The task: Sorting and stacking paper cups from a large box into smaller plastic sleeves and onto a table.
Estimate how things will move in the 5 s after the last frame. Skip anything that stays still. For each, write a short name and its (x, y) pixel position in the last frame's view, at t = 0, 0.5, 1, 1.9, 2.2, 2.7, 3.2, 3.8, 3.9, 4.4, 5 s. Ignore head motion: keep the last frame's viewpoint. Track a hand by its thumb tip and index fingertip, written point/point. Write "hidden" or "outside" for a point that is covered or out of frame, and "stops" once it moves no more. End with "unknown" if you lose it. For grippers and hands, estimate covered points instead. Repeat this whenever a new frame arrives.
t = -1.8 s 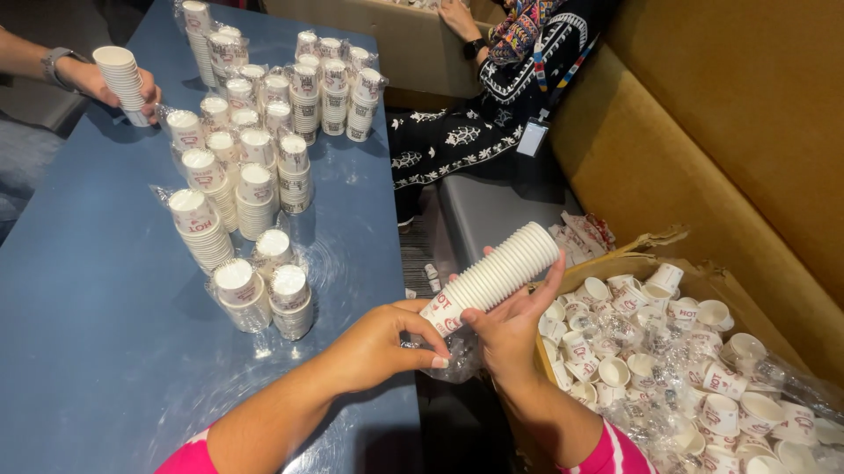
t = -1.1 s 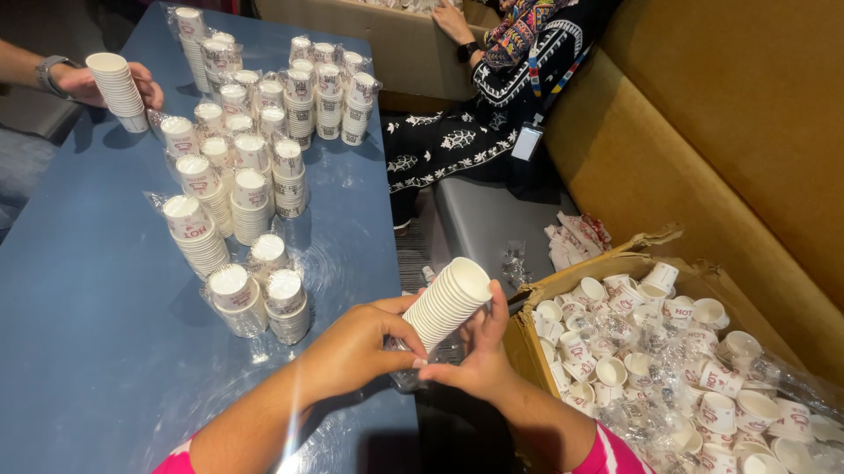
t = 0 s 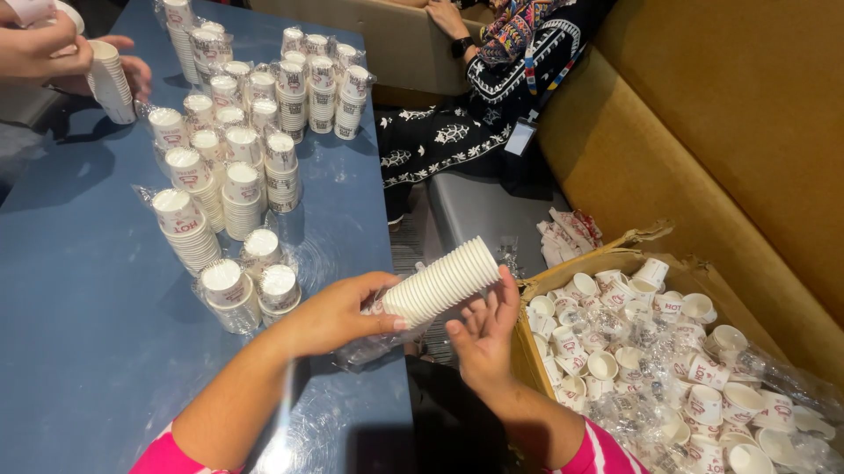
tall stack of white paper cups: (433, 288) (409, 304) (400, 310) (405, 372) (411, 383) (428, 338) (391, 301) (333, 269) (318, 264) (299, 270) (299, 270)
clear plastic sleeve: (373, 342) (396, 335) (402, 317) (404, 388) (410, 397) (428, 340) (391, 299) (333, 267) (318, 262) (299, 270) (299, 270)
left hand: (402, 328)/(411, 294) (421, 325)/(419, 278) (411, 298)/(419, 277) (415, 335)/(410, 339) (417, 331)/(415, 314) (439, 352)/(434, 307) (408, 325)/(383, 278) (182, 313)/(158, 272) (185, 303)/(178, 265) (159, 310)/(185, 276) (486, 437)/(503, 423)
right hand: (448, 322)/(506, 269) (422, 345)/(437, 302) (420, 334)/(417, 327) (425, 349)/(436, 327) (431, 328)/(438, 312) (436, 286)/(430, 280) (398, 328)/(404, 284) (325, 306)/(337, 281) (309, 304)/(321, 281) (388, 311)/(377, 275) (653, 395)/(654, 381)

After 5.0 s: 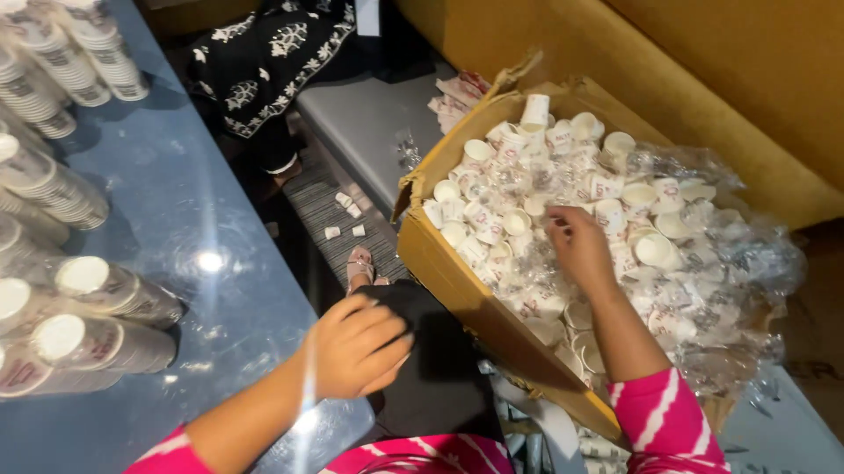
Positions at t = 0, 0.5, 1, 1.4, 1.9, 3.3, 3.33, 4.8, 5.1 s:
white paper cup with red print: hidden hidden (511, 214) (514, 217) (507, 197) hidden hidden hidden hidden
left hand: (397, 355)/(406, 336) (472, 226)/(479, 200) (473, 241)/(478, 208) (490, 225)/(486, 183) (483, 229)/(477, 191) (486, 225)/(484, 176) (486, 226)/(483, 177) (486, 234)/(491, 185) (490, 239)/(499, 198)
right hand: (549, 227)/(546, 213) (499, 231)/(499, 219) (534, 210)/(533, 192) (524, 218)/(521, 207) (529, 211)/(528, 201) (496, 231)/(494, 218) (488, 238)/(487, 224) (518, 220)/(518, 211) (566, 237)/(591, 195)

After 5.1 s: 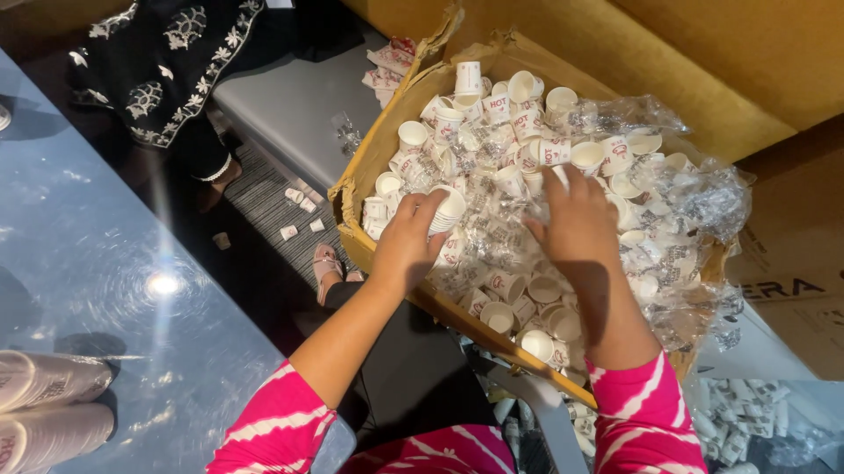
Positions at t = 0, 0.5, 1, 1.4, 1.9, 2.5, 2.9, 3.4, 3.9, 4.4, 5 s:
short stack of white paper cups: (444, 211) (431, 201) (429, 199) (461, 227) (464, 231) (446, 215) (469, 242) (462, 229) stops
white paper cup with red print: hidden hidden (537, 178) (561, 178) (484, 219) hidden hidden hidden hidden hidden hidden
white paper cup with red print: hidden hidden hidden hidden hidden (536, 202) (486, 223) hidden hidden hidden hidden
white paper cup with red print: hidden hidden hidden hidden hidden hidden hidden (489, 247) (497, 206) hidden hidden
left hand: (443, 237)/(444, 192) (435, 223)/(424, 179) (437, 225)/(417, 177) (454, 248)/(451, 194) (455, 263)/(461, 196) (446, 235)/(416, 175) (455, 265)/(473, 212) (460, 257)/(469, 225) (457, 258)/(459, 203) (457, 256)/(463, 211) (461, 262)/(467, 203)
right hand: (522, 221)/(542, 172) (510, 190)/(509, 172) (519, 193)/(551, 147) (568, 172)/(565, 169) (477, 215)/(481, 184) (552, 182)/(557, 170) (488, 222)/(484, 191) (485, 254)/(502, 235) (515, 206)/(504, 184) (497, 209)/(491, 189) (478, 237)/(471, 226)

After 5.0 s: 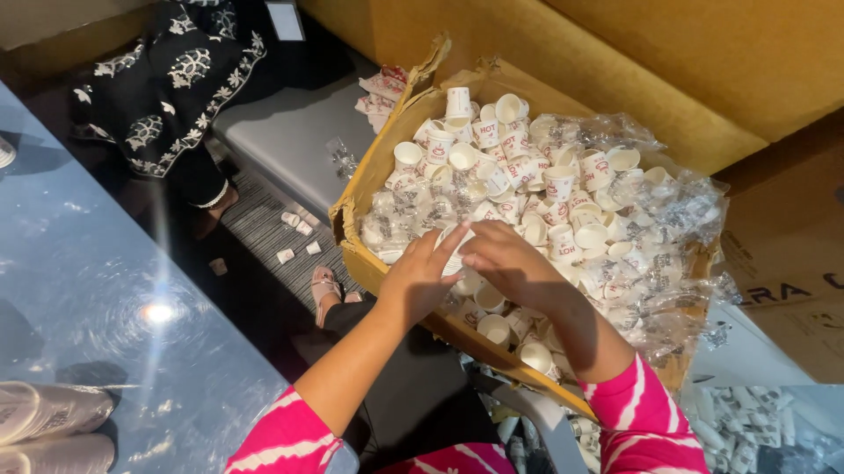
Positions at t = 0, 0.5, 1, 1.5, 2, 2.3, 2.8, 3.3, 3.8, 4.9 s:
short stack of white paper cups: (454, 249) (456, 249) (449, 244) (451, 243) (465, 248) (454, 249) (446, 268) (442, 271) (452, 264) (461, 261)
white paper cup with red print: hidden (500, 209) (465, 232) hidden hidden hidden hidden hidden hidden hidden
white paper cup with red print: hidden hidden hidden hidden (510, 236) (503, 239) (463, 280) hidden hidden hidden
white paper cup with red print: hidden hidden hidden hidden (539, 217) (521, 215) (498, 251) (457, 257) hidden hidden
left hand: (459, 277)/(462, 220) (458, 278)/(463, 222) (456, 276)/(459, 217) (460, 278)/(463, 216) (460, 280)/(462, 216) (449, 275)/(462, 230) (455, 282)/(453, 249) (465, 287)/(432, 240) (465, 290)/(439, 244) (470, 293)/(446, 221)
right hand: (473, 253)/(466, 242) (495, 220)/(502, 192) (463, 239)/(468, 211) (536, 216)/(541, 207) (516, 226)/(525, 223) (500, 230)/(504, 229) (472, 266)/(489, 254) (453, 279)/(460, 238) (481, 235)/(484, 220) (486, 254)/(501, 223)

